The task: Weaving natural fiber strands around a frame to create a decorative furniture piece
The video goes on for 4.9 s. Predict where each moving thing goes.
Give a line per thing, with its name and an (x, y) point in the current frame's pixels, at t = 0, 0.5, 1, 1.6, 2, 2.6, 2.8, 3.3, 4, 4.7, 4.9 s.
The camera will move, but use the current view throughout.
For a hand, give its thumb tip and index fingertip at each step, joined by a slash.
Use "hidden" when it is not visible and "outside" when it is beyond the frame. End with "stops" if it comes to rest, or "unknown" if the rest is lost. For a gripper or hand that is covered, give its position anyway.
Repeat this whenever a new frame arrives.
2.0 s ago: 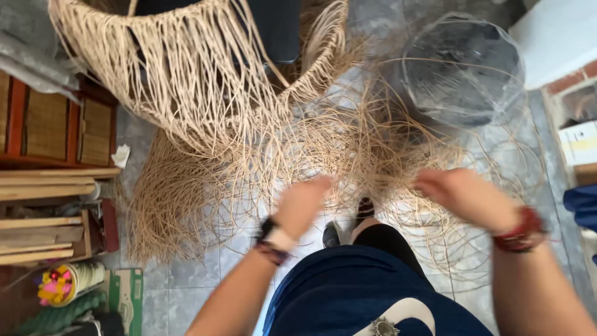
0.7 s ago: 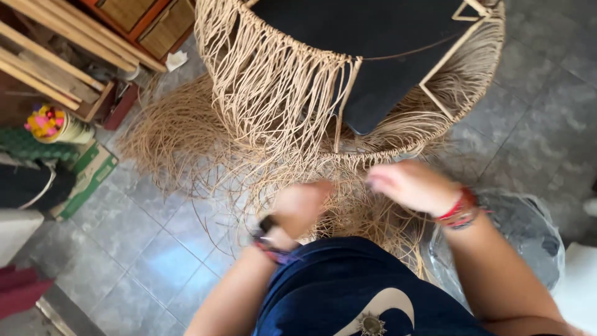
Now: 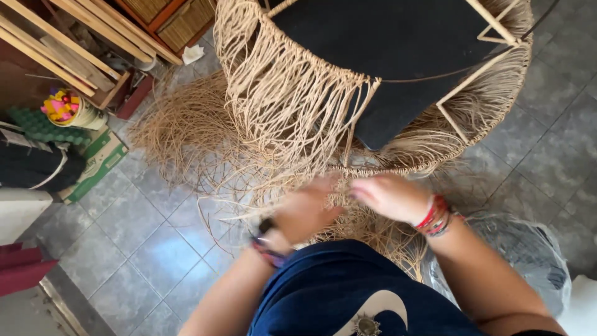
tan fiber strand: (343, 189) (353, 170) (365, 165) (357, 59) (370, 98) (376, 116) (377, 104) (375, 117) (377, 119) (365, 115) (366, 139)
left hand: (326, 198)/(321, 195) (326, 178)/(332, 183) (335, 171)/(346, 168) (367, 130)/(366, 95) (363, 110)/(358, 111) (367, 115)/(375, 112) (373, 95)/(368, 91) (368, 117)/(372, 111) (369, 113)/(374, 107) (362, 127)/(369, 139) (384, 150)/(390, 158)
right hand: (358, 197)/(346, 187) (386, 173)/(380, 172) (396, 169)/(388, 164) (388, 50)/(375, 48) (369, 74)/(370, 81) (384, 133)/(381, 127) (382, 112)/(382, 106) (385, 121)/(384, 123) (389, 116)/(381, 117) (370, 118)/(369, 117) (369, 121)/(369, 119)

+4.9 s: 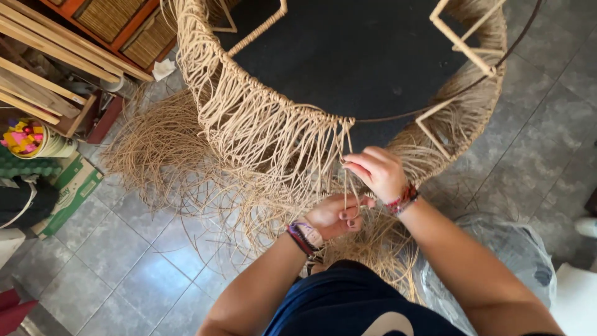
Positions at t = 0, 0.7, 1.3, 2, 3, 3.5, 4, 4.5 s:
tan fiber strand: (345, 182) (339, 160) (337, 160) (333, 167) (331, 166) (329, 160) (343, 127) (341, 125)
left hand: (364, 194)/(372, 202) (357, 196)/(364, 203) (351, 199)/(356, 217) (339, 249)/(330, 259) (334, 221)/(335, 232) (336, 152)/(334, 149) (334, 79)/(339, 83) (329, 63)/(332, 68)
right hand: (347, 162)/(347, 160) (346, 160)/(342, 157) (343, 160)/(338, 153) (341, 156)/(335, 152) (342, 161)/(337, 157) (344, 157)/(340, 158) (358, 164)/(351, 158) (358, 173)/(352, 170)

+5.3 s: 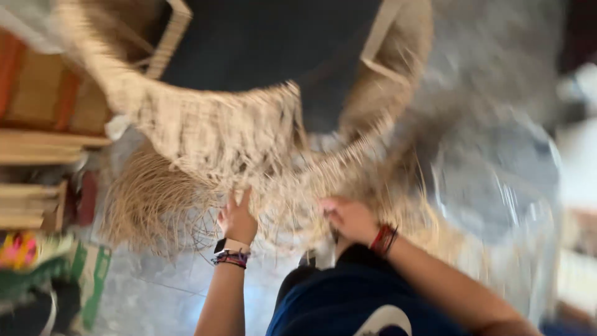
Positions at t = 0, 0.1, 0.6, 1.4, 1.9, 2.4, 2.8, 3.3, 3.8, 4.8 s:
tan fiber strand: hidden hidden hidden (432, 274) (445, 285) outside outside outside outside outside
left hand: (246, 218)/(249, 190) (264, 217)/(269, 199) (380, 299)/(387, 297) (400, 277)/(405, 277) (411, 290)/(409, 301) outside outside outside outside outside
right hand: (326, 218)/(327, 206) (341, 227)/(345, 218) (417, 310)/(416, 295) (423, 274)/(425, 274) (439, 289)/(429, 290) outside outside outside outside outside

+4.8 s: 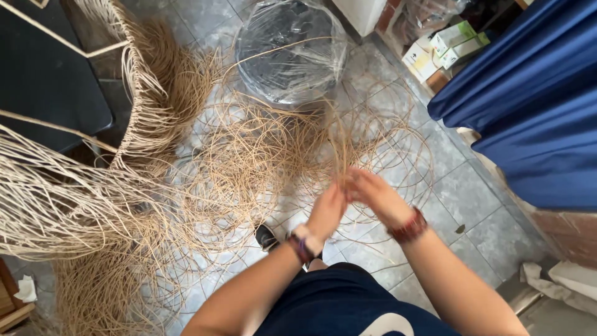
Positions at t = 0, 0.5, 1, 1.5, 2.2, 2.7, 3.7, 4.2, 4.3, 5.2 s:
tan fiber strand: (342, 168) (342, 160) (348, 184) (346, 175) (332, 185) (315, 179) (279, 208) (183, 220) (178, 204) (109, 164)
left hand: (346, 188)/(351, 194) (350, 172)/(356, 163) (337, 213)/(343, 208) (292, 202)/(307, 188) (328, 200)/(334, 213) (306, 163)/(326, 158) (274, 220)/(279, 206) (192, 228)/(183, 184) (166, 222)/(177, 212) (120, 167)/(112, 163)
right hand: (353, 179)/(344, 168) (354, 196)/(346, 197) (356, 136)/(338, 135) (373, 136)/(360, 138) (335, 147)/(323, 148) (331, 200)/(332, 212) (282, 216)/(285, 216) (184, 220)/(199, 218) (184, 200)/(194, 203) (109, 157)/(111, 163)

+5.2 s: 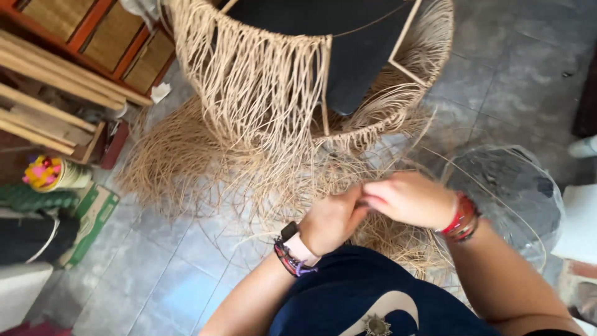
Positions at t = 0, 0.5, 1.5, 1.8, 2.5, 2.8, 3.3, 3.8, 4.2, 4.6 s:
tan fiber strand: (361, 199) (319, 199) (332, 123) (339, 122) (309, 49) (311, 51) (338, 65) (345, 66) (343, 72) (341, 89)
left hand: (366, 213)/(362, 199) (311, 212)/(306, 212) (297, 138)/(305, 135) (301, 133)/(308, 130) (333, 91)/(324, 75) (338, 87)/(329, 78) (345, 81)/(352, 89) (337, 56)/(335, 58) (344, 82)/(340, 72) (344, 103)/(343, 109)
right hand: (371, 201)/(360, 196) (328, 199)/(320, 196) (375, 110)/(372, 117) (383, 113)/(371, 117) (327, 32)/(325, 32) (329, 33)/(328, 37) (348, 62)/(338, 45) (356, 69)/(352, 65) (352, 75)/(347, 77) (338, 81)/(339, 81)

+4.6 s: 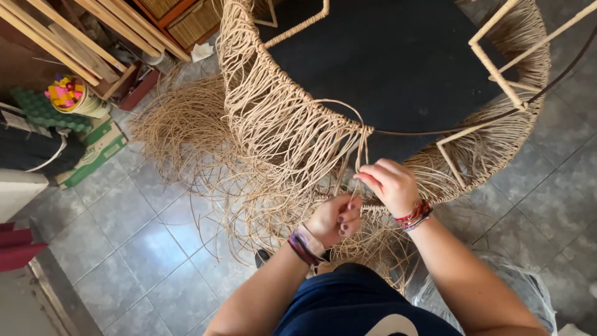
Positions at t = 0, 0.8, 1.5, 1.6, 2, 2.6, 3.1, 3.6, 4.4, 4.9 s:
tan fiber strand: (357, 182) (362, 181) (355, 178) (355, 183) (351, 176) (351, 171) (354, 181) (349, 170) (348, 178) (360, 157)
left hand: (355, 196)/(349, 206) (361, 226)/(358, 224) (362, 201)/(365, 217) (358, 253)/(349, 261) (352, 246)/(346, 255) (356, 223)/(353, 229) (357, 212)/(370, 216) (352, 183)/(360, 195) (336, 230)/(324, 228) (340, 126)/(348, 152)
right hand: (358, 172)/(359, 172) (372, 169)/(365, 165) (364, 167)/(358, 163) (364, 167)/(358, 162) (360, 166)/(357, 162) (361, 167)/(356, 161) (360, 165)/(356, 160) (358, 166)/(353, 160) (360, 174)/(354, 168) (370, 167)/(367, 159)

